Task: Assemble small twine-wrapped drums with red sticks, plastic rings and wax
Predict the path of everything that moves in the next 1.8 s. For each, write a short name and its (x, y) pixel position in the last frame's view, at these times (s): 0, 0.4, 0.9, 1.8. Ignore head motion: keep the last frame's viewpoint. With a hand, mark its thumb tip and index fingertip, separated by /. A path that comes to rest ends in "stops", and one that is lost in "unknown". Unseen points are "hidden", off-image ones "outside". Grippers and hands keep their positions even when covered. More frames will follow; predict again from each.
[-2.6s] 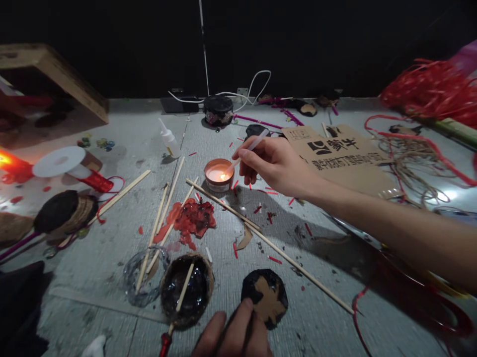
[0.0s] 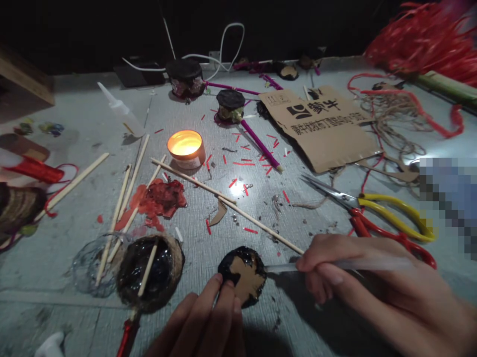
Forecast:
translucent hot glue stick: (341, 264) (353, 316) (355, 284) (360, 295)
right hand: (317, 281)/(305, 286) (319, 328)/(296, 330) (323, 296)/(311, 303) (337, 311)/(318, 309)

